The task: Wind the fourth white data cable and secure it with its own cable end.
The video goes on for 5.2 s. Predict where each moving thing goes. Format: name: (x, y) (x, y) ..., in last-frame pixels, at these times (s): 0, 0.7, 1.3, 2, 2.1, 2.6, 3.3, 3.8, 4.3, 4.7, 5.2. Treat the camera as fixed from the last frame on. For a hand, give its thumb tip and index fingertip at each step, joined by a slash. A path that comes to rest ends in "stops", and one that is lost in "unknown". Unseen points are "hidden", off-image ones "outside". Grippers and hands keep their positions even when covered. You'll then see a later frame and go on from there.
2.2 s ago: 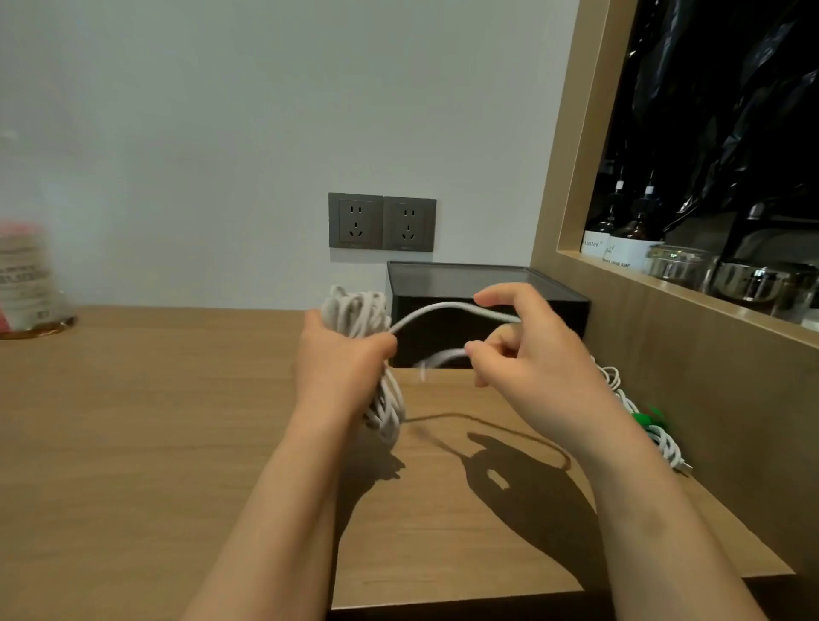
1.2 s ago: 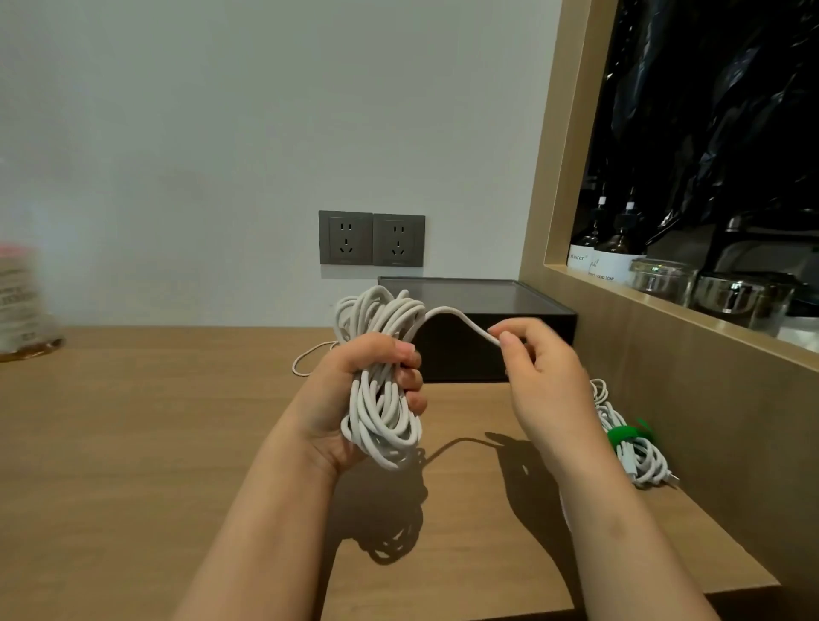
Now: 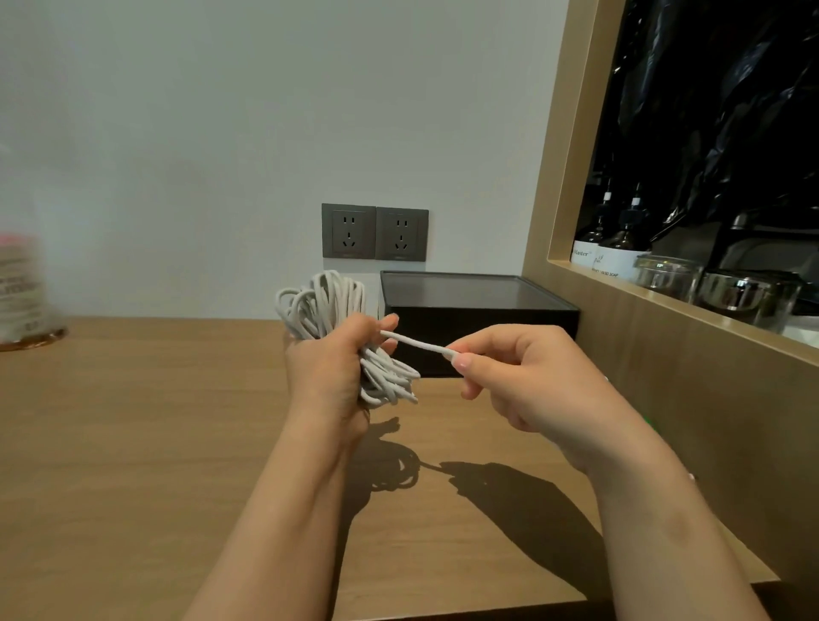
large coiled white data cable: (348, 337) (318, 340) (423, 374) (441, 382) (447, 394) (417, 373) (408, 355) (394, 350) (387, 356) (349, 370) (261, 362)
left hand: (385, 321)/(368, 316) (341, 311)/(333, 326) (458, 362)/(442, 336) (485, 336)/(488, 352) (502, 369)/(492, 374) (443, 361)/(444, 366) (431, 342)/(444, 334) (417, 346)/(407, 328) (411, 351)/(393, 333) (366, 365)/(343, 349) (281, 358)/(280, 355)
right hand: (450, 350)/(436, 355) (455, 430)/(462, 449) (455, 335)/(454, 350) (488, 311)/(535, 362) (488, 311)/(544, 361) (514, 321)/(517, 328) (453, 346)/(441, 329) (426, 341)/(417, 331) (428, 347)/(395, 341) (394, 376)/(368, 366) (330, 367)/(321, 353)

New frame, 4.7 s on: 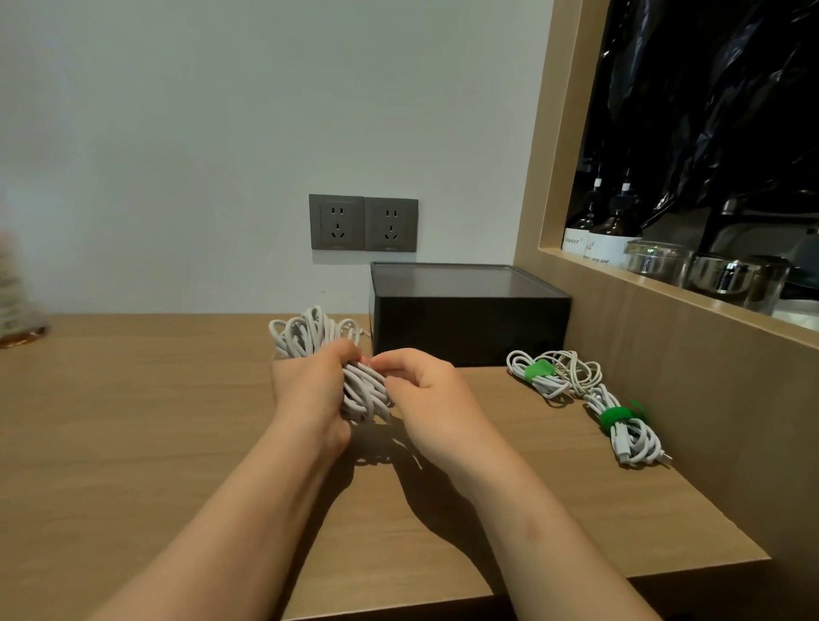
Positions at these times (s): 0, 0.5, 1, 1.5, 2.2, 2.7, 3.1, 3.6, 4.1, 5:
large coiled white data cable: (338, 361) (249, 355) (252, 363) (342, 408) (419, 423) (414, 449) (417, 439) (414, 433) (418, 437) (422, 441)
thin white lanyard strap: (320, 340) (320, 340) (246, 339) (434, 486) (472, 500) (501, 529) (482, 508) (508, 473) (488, 490) (488, 493)
left hand: (356, 356)/(332, 340) (270, 351)/(269, 348) (272, 361)/(271, 357) (367, 413)/(358, 377) (452, 450)/(426, 382) (440, 482)/(443, 401) (429, 467)/(442, 379) (418, 468)/(429, 397) (421, 468)/(431, 393) (425, 463)/(434, 407)
right hand: (384, 366)/(356, 356) (320, 359)/(311, 346) (312, 348)/(313, 360) (431, 409)/(417, 367) (422, 355)/(425, 375) (441, 381)/(426, 403) (455, 380)/(439, 402) (449, 392)/(450, 411) (475, 408)/(440, 387) (419, 410)/(429, 376)

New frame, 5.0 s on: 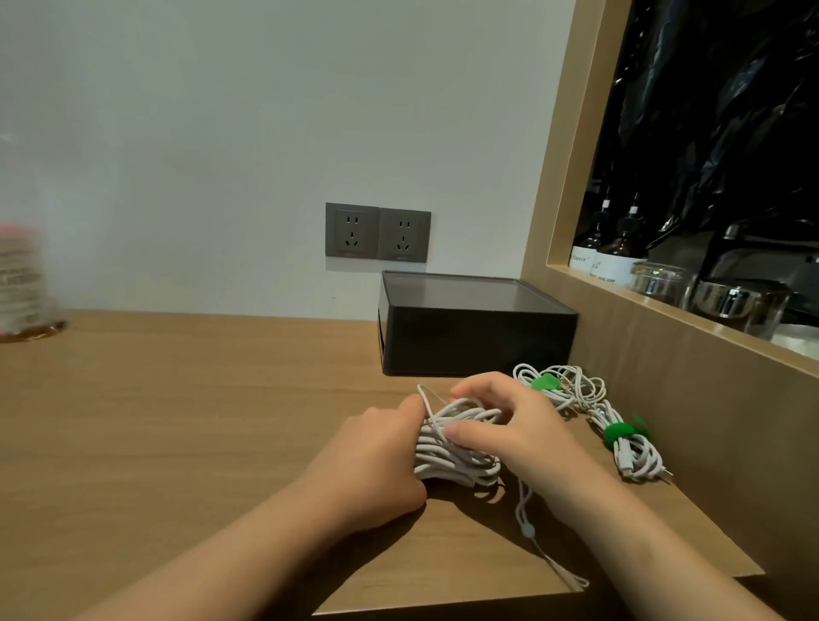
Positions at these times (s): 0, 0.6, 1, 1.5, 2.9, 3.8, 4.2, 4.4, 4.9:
large coiled white data cable: (435, 448) (393, 387) (359, 378) (377, 382) (437, 410) (452, 405) (447, 401) (444, 399) (441, 394)
thin white lanyard strap: (522, 497) (470, 385) (421, 423) (434, 431) (460, 429) (466, 429) (459, 427) (440, 431) (438, 428)
left hand: (436, 470)/(446, 416) (405, 437)/(404, 357) (381, 417)/(375, 377) (382, 416)/(379, 375) (447, 431)/(438, 383) (458, 410)/(472, 392) (443, 422)/(451, 409) (428, 434)/(430, 423) (442, 442)/(460, 422)
right hand: (434, 419)/(444, 386) (434, 393)/(449, 356) (442, 432)/(422, 451) (468, 441)/(450, 457) (482, 397)/(467, 432) (474, 415)/(459, 443) (463, 416)/(453, 451) (444, 424)/(433, 459) (450, 418)/(434, 447)

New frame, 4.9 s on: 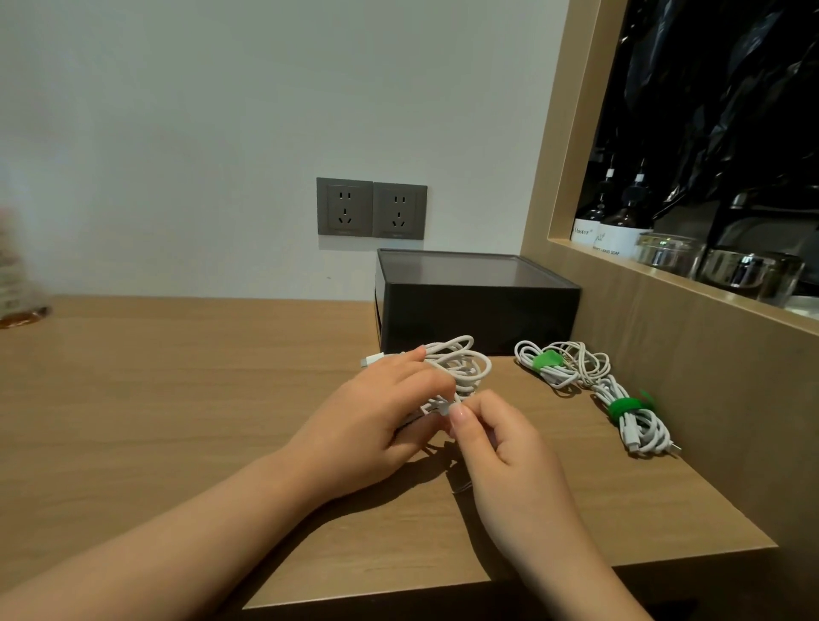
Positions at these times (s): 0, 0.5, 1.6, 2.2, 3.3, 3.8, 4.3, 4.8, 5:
large coiled white data cable: (442, 371) (445, 369) (441, 391) (437, 384) (435, 382) (435, 383) (427, 376) (415, 395) (412, 401)
thin white lanyard strap: (439, 407) (461, 406) (460, 423) (447, 415) (452, 438) (459, 450) (467, 339) (434, 338) (420, 342)
left hand: (444, 421)/(461, 401) (445, 413)/(461, 399) (432, 410)/(425, 405) (434, 414)/(432, 406) (423, 400)/(419, 395) (421, 415)/(416, 407) (431, 406)/(426, 372) (398, 363)/(406, 359) (396, 365)/(398, 365)
right hand: (452, 396)/(435, 427) (457, 397)/(444, 431) (473, 411)/(480, 468) (448, 382)/(455, 423) (484, 368)/(506, 409) (472, 400)/(477, 424) (500, 329)/(462, 316) (458, 316)/(443, 328) (446, 324)/(428, 331)

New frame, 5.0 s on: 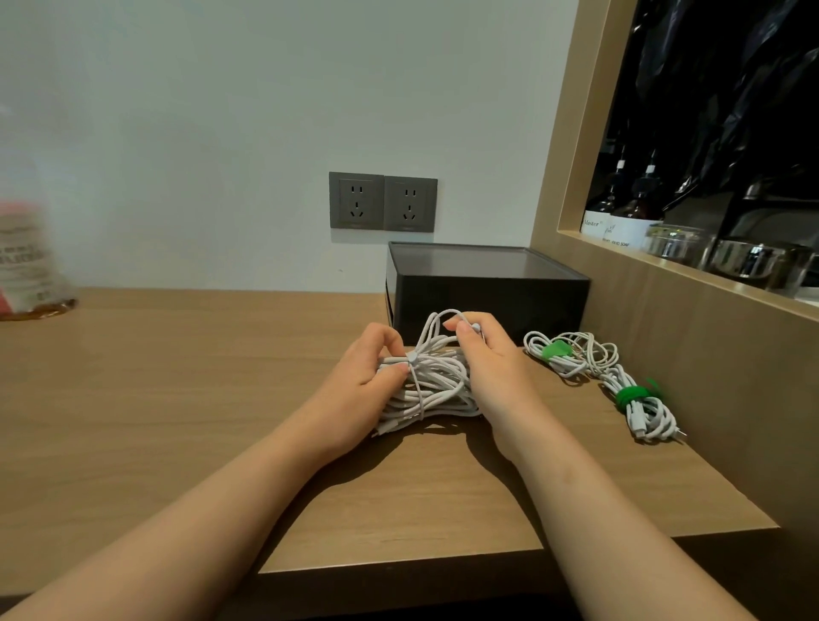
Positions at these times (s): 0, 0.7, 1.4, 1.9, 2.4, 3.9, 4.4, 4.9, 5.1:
large coiled white data cable: (425, 387) (424, 381) (430, 381) (427, 379) (423, 370) (437, 400) (433, 390) (426, 362) (426, 363)
thin white lanyard strap: (433, 330) (429, 333) (478, 339) (468, 331) (450, 316) (435, 348) (430, 324) (442, 323) (439, 323)
left hand: (409, 353)/(411, 353) (435, 402)/(417, 342) (427, 401)/(410, 346) (425, 395)/(422, 331) (417, 374)/(412, 334) (424, 357)/(424, 355) (426, 355)/(410, 357) (421, 373)/(412, 362) (422, 364)/(412, 361)
right hand: (458, 313)/(440, 320) (443, 320)/(435, 335) (519, 327)/(495, 338) (504, 307)/(477, 327) (482, 270)/(463, 268) (456, 263)/(435, 266) (465, 257)/(479, 276) (477, 241)/(455, 293) (456, 291)/(439, 301)

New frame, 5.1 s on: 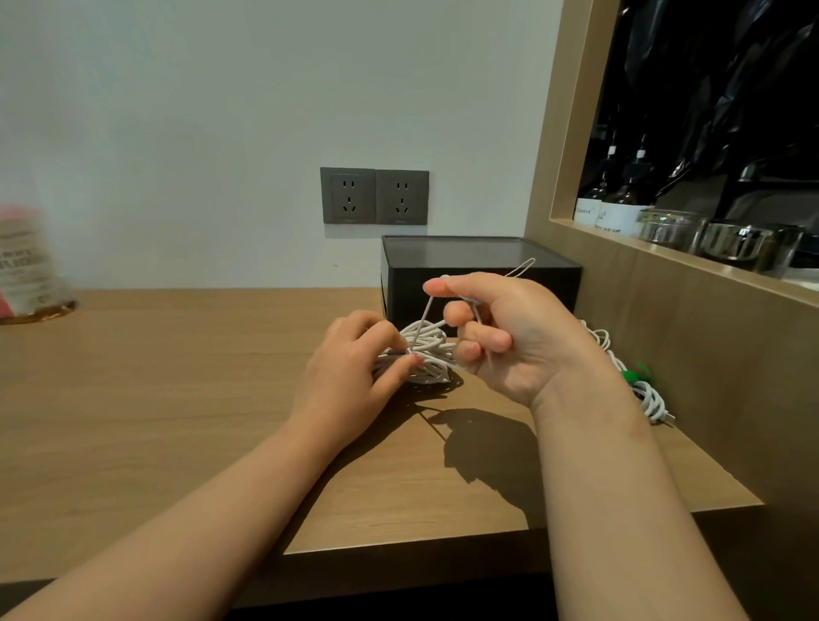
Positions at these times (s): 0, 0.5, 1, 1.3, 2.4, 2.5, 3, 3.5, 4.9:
large coiled white data cable: (416, 353) (412, 358) (410, 351) (413, 355) (369, 323) (366, 321) (355, 329) (378, 340) (408, 351)
thin white lanyard strap: (426, 314) (420, 315) (425, 308) (449, 312) (415, 334) (405, 348) (422, 304) (422, 313) (428, 368)
left hand: (412, 354)/(402, 352) (408, 348)/(400, 352) (412, 345)/(402, 350) (429, 372)/(411, 343) (330, 303)/(345, 311) (324, 304)/(345, 313) (327, 304)/(323, 309) (362, 318)/(356, 314) (410, 381)/(405, 347)
right hand: (440, 281)/(423, 292) (424, 280)/(454, 293) (433, 265)/(468, 285) (460, 271)/(475, 296) (445, 333)/(422, 343) (434, 354)/(414, 370) (462, 297)/(447, 305) (461, 262)/(461, 286) (437, 361)/(440, 375)

